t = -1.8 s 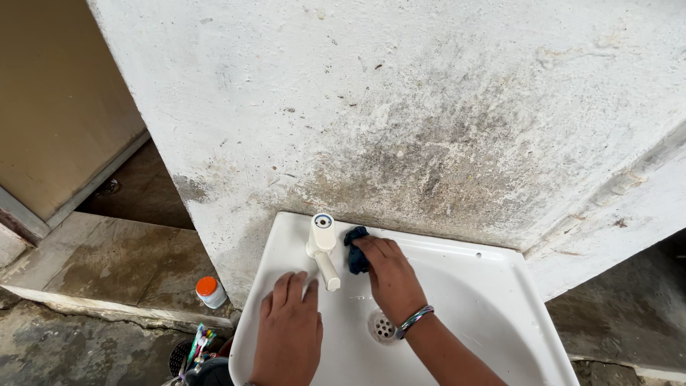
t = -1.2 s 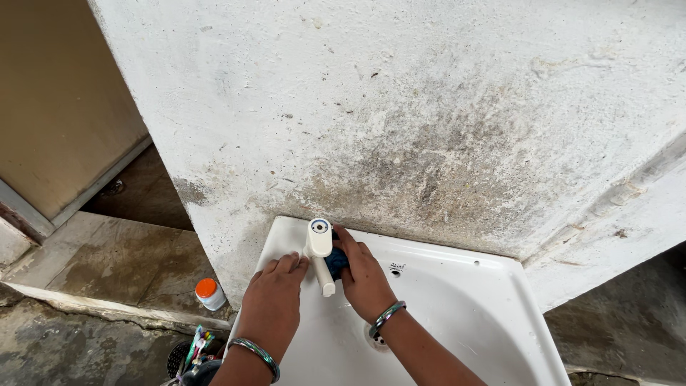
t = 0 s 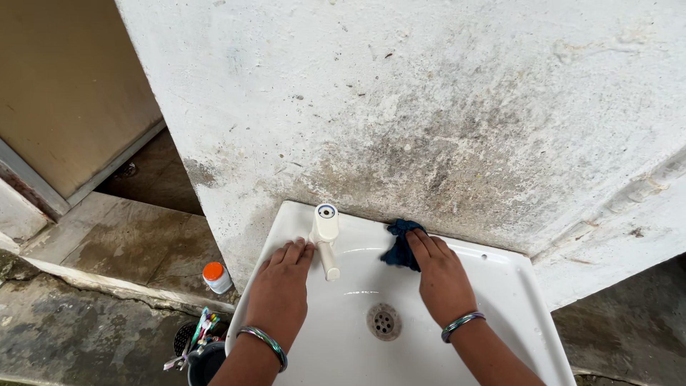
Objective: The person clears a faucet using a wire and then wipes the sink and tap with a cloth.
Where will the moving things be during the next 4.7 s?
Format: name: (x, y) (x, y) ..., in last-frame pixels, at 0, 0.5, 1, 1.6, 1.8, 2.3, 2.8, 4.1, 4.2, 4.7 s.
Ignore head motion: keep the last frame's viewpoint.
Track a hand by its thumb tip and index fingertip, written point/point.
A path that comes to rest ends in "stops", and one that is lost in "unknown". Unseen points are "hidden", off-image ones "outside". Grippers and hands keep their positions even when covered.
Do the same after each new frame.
dark teal cloth: (402, 244) (358, 235) (298, 294) (287, 213) (248, 251) (241, 287) (232, 332) (366, 370) outside outside
left hand: (295, 276)/(309, 245) (286, 301)/(295, 261) (254, 263)/(271, 260) (246, 258)/(274, 268) (230, 265)/(265, 272) (224, 272)/(258, 274) (216, 326)/(249, 309) outside outside outside
right hand: (422, 264)/(405, 231) (374, 270)/(355, 238) (294, 306)/(345, 275) (267, 239)/(270, 219) (242, 275)/(246, 268) (238, 298)/(247, 291) (224, 381)/(218, 345) outside outside outside

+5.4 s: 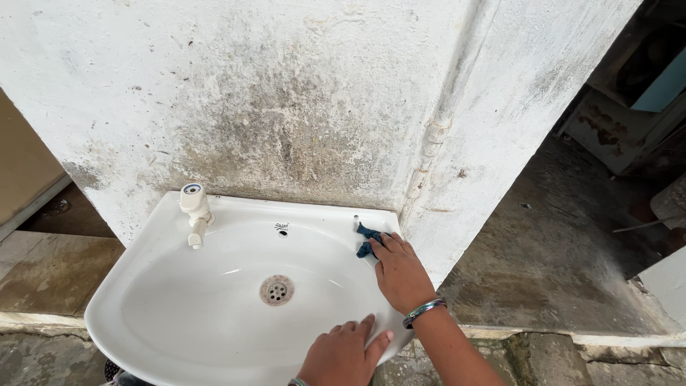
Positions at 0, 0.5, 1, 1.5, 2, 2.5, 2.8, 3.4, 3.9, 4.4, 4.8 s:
dark teal cloth: (368, 239) (304, 215) (369, 251) (373, 230) (365, 274) (263, 347) (257, 347) (355, 354) (402, 321) (387, 244) (390, 243)
left hand: (386, 337)/(362, 313) (299, 269)/(294, 235) (358, 300)/(346, 271) (382, 322)/(361, 296) (362, 324)/(354, 309) (241, 345)/(231, 351) (243, 346)/(233, 355) (324, 358)/(326, 337) (378, 329)/(360, 304) (384, 313)/(350, 288) (374, 308)/(350, 288)
right hand: (377, 261)/(372, 241) (327, 244)/(305, 223) (378, 274)/(369, 260) (378, 230)/(380, 216) (373, 289)/(365, 268) (263, 348)/(268, 340) (267, 357)/(268, 335) (347, 362)/(353, 344) (403, 325)/(376, 312) (388, 244)/(380, 254) (374, 248)/(377, 247)

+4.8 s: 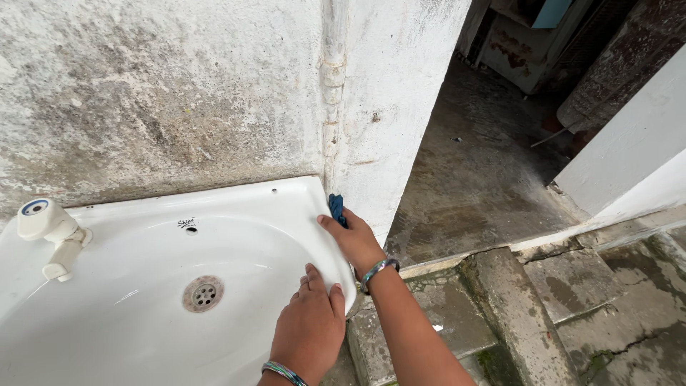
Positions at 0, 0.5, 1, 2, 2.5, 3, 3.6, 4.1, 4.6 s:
dark teal cloth: (337, 208) (360, 318) outside outside outside hidden hidden outside outside
left hand: (336, 288)/(304, 272) (297, 327)/(296, 323) outside outside outside outside outside outside outside/(32, 337)
right hand: (320, 219)/(324, 217) (336, 309)/(336, 300) outside/(256, 376) outside outside outside outside outside (16, 279)/(38, 271)

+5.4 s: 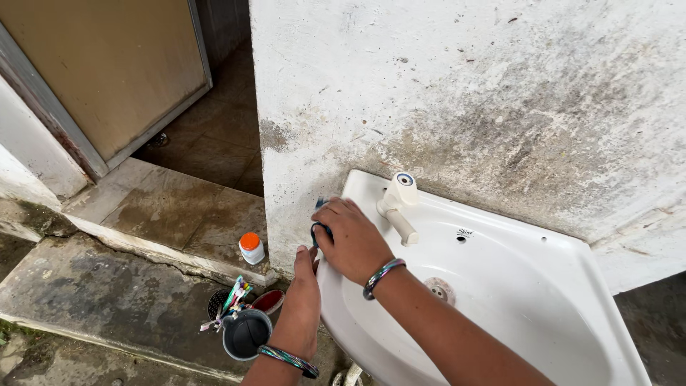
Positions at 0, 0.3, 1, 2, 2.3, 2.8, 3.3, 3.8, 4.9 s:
dark teal cloth: (318, 220) (315, 244) (338, 233) (352, 198) (354, 240) (353, 268) (350, 280) (361, 288) (352, 314)
left hand: (299, 249)/(318, 255) (305, 255)/(325, 262) (319, 280)/(317, 261) (334, 240)/(334, 234) (340, 256)/(333, 243) (328, 267)/(316, 240) (345, 286)/(329, 246) (326, 276)/(319, 249) (321, 304)/(303, 284)
right hand: (317, 232)/(320, 232) (319, 283)/(315, 245) (337, 258)/(343, 229) (353, 226)/(360, 198) (361, 291)/(342, 259) (355, 270)/(360, 257) (356, 278)/(353, 266) (355, 271)/(355, 264) (352, 333)/(351, 327)

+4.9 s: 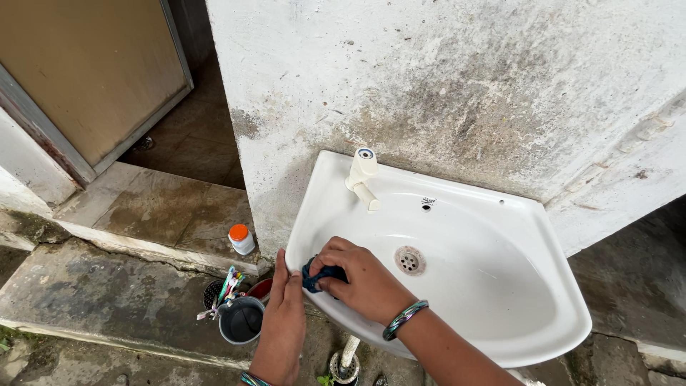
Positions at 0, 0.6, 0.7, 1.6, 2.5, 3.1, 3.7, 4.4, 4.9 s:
dark teal cloth: (320, 274) (354, 289) (339, 275) (404, 245) (420, 265) (424, 330) (457, 325) (430, 316) (349, 268)
left hand: (296, 271)/(281, 259) (336, 290)/(323, 261) (342, 289)/(327, 259) (362, 296)/(343, 295) (372, 292)/(354, 303) (382, 279)/(372, 281) (417, 288)/(404, 299) (404, 303)/(386, 320) (328, 248)/(330, 238)
right hand: (321, 291)/(320, 286) (364, 290)/(356, 287) (353, 285)/(332, 275) (422, 263)/(397, 243) (441, 275)/(430, 262) (435, 344)/(433, 339) (472, 343)/(455, 331) (439, 323)/(429, 310) (349, 261)/(338, 252)

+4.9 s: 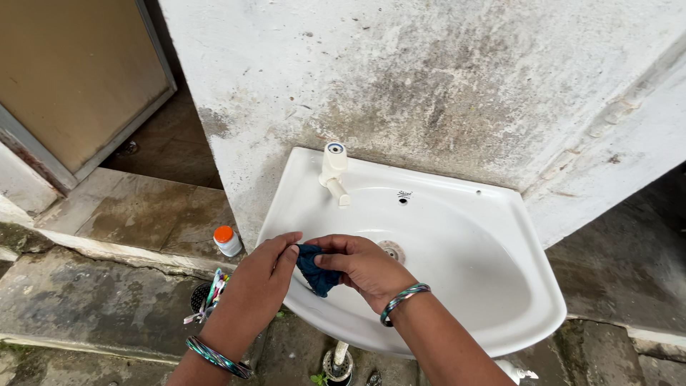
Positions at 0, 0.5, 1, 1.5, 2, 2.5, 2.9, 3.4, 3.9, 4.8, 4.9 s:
dark teal cloth: (316, 268) (284, 259) (220, 260) (184, 274) (167, 273) (166, 294) (179, 301) (194, 316) (188, 301) (228, 236) (228, 238)
left hand: (292, 248)/(298, 238) (258, 252)/(268, 234) (201, 257)/(215, 236) (174, 276)/(177, 260) (150, 276)/(155, 264) (154, 299)/(156, 287) (153, 300)/(167, 294) (173, 318)/(187, 320) (172, 311)/(182, 310) (207, 261)/(215, 260) (206, 266)/(214, 265)
right hand: (316, 261)/(307, 252) (304, 239)/(305, 239) (236, 247)/(238, 243) (186, 289)/(197, 256) (182, 268)/(182, 269) (172, 298)/(180, 294) (184, 301)/(192, 296) (197, 317)/(203, 312) (184, 295)/(193, 291) (232, 248)/(231, 225) (233, 251)/(238, 228)

